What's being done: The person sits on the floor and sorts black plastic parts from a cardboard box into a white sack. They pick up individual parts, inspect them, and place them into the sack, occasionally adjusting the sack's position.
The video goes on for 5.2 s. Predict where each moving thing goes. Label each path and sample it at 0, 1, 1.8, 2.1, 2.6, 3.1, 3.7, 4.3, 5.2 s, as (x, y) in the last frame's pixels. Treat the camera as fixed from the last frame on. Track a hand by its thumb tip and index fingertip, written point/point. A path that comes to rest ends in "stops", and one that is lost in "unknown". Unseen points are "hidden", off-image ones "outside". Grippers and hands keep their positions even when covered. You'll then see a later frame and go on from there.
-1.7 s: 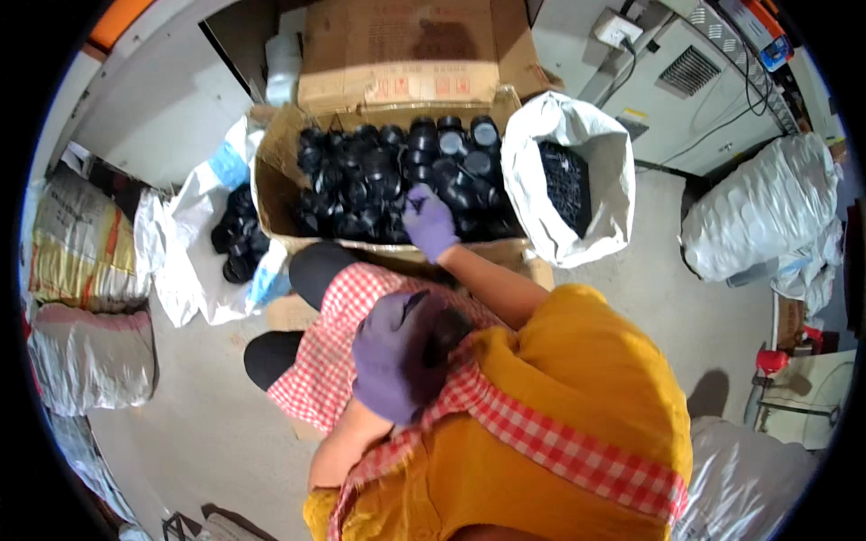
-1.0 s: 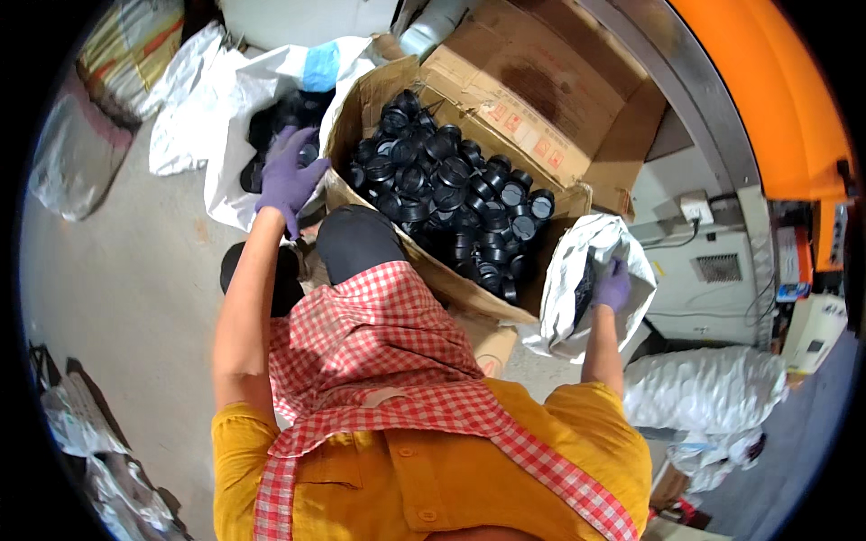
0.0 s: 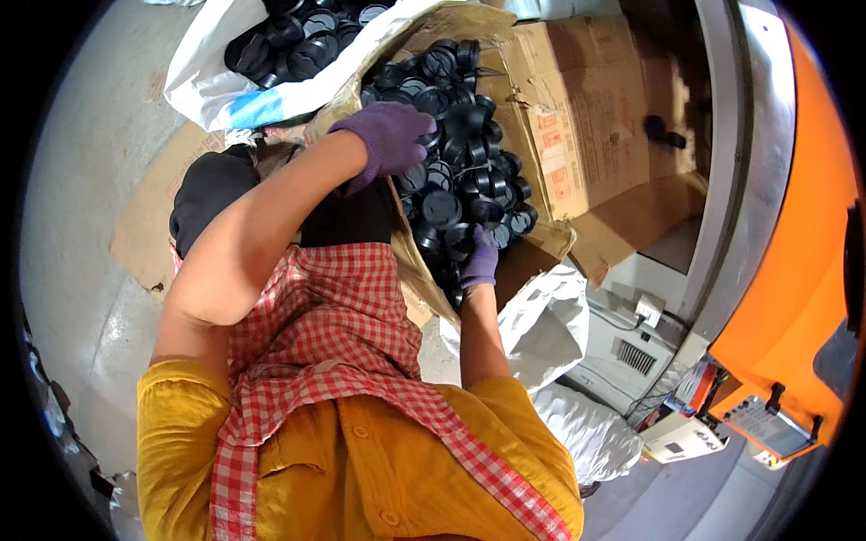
black plastic cap pair: (461, 241) (391, 313) (444, 303) (407, 110) hidden hidden hidden hidden hidden
black plastic cap pair: hidden hidden hidden (443, 215) (439, 266) (397, 326) (410, 330) (390, 69) hidden
black plastic cap pair: hidden hidden hidden hidden hidden hidden hidden (426, 146) (411, 283)
left hand: (420, 151)/(426, 129) (387, 328)/(402, 308) (434, 319)/(456, 285) (387, 124)/(432, 38) (456, 265)/(448, 225) (391, 336)/(417, 312) (394, 346)/(417, 296) (379, 120)/(417, 47) (385, 288)/(403, 258)
right hand: (478, 227)/(473, 219) (410, 329)/(412, 316) (471, 245)/(465, 229) (452, 205)/(464, 205) (456, 282)/(454, 260) (418, 334)/(417, 317) (461, 298)/(455, 268) (436, 149)/(432, 148) (451, 304)/(468, 274)

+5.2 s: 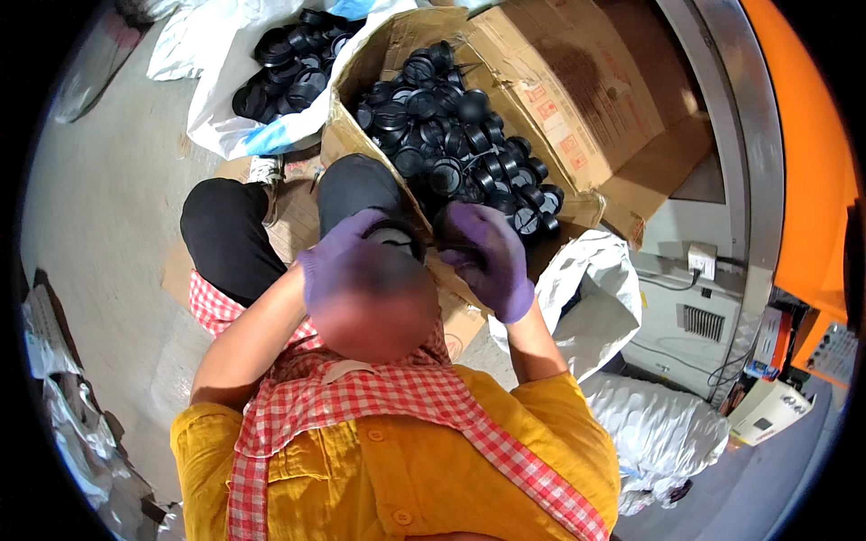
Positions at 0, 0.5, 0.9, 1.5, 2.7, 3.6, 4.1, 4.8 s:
black plastic cap pair: (406, 243) (441, 345) (405, 279) (329, 66) hidden hidden hidden hidden
black plastic cap pair: hidden hidden hidden (439, 176) (398, 345) (412, 247) hidden hidden
black plastic cap pair: hidden hidden hidden hidden hidden hidden (439, 177) (425, 218)
left hand: (386, 256)/(401, 228) (402, 371)/(429, 357) (397, 289)/(417, 242) (327, 94)/(322, 33) (335, 358)/(368, 329) (392, 264)/(434, 227) (349, 178)/(351, 120) (398, 227)/(404, 198)
right hand: (445, 255)/(449, 216) (437, 369)/(416, 368) (453, 259)/(448, 255) (432, 184)/(438, 180) (456, 354)/(450, 356) (440, 178)/(438, 165) (447, 186)/(456, 181) (470, 221)/(480, 203)

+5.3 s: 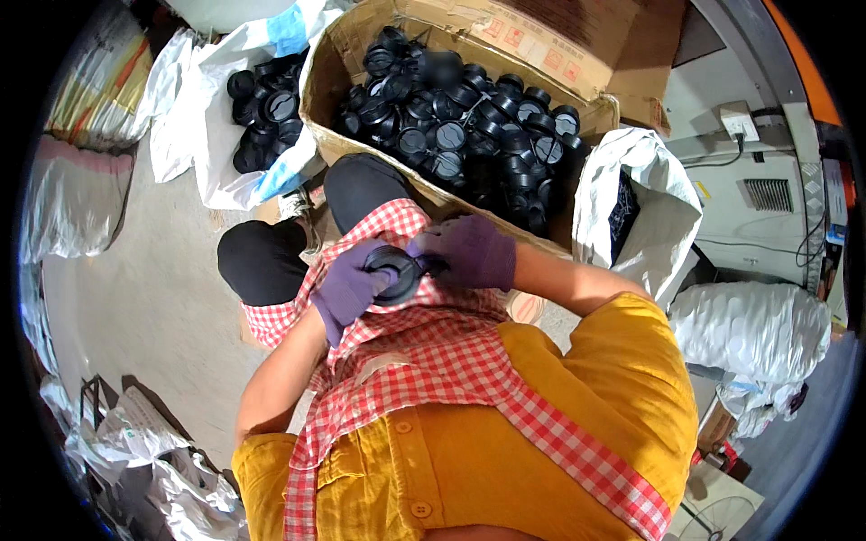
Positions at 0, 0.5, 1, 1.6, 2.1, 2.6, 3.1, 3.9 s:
black plastic cap pair: (401, 273) (281, 251) (422, 229) hidden hidden hidden hidden hidden
black plastic cap pair: hidden hidden hidden (518, 180) (465, 199) (399, 233) (426, 338) (457, 218)
left hand: (389, 275)/(395, 250) (297, 263)/(294, 220) (409, 235)/(424, 196) (374, 200)/(365, 153) (452, 216)/(450, 165) (390, 230)/(394, 214) (386, 349)/(406, 331) (448, 224)/(468, 193)
right hand: (432, 276)/(416, 253) (475, 229)/(467, 247) (422, 167)/(423, 145) (528, 184)/(526, 175) (505, 208)/(482, 181) (430, 262)/(424, 242) (457, 333)/(449, 326) (462, 120)/(462, 122)

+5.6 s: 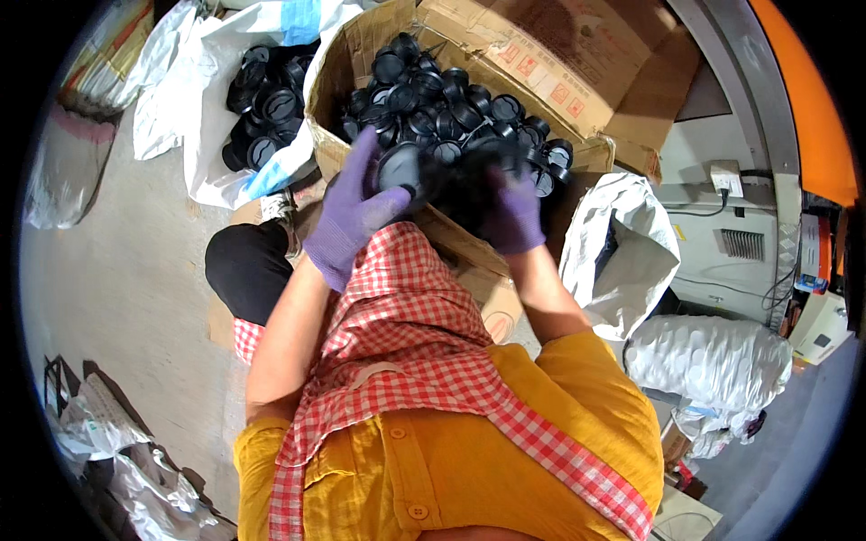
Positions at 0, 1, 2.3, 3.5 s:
black plastic cap pair: (433, 173) (409, 336) hidden hidden
black plastic cap pair: hidden hidden (567, 138) (256, 278)
left hand: (391, 189)/(369, 139) (328, 346)/(345, 324) (406, 207)/(397, 157) (296, 293)/(303, 258)
right hand: (493, 176)/(491, 153) (451, 325)/(454, 332) (557, 155)/(561, 147) (484, 276)/(467, 264)

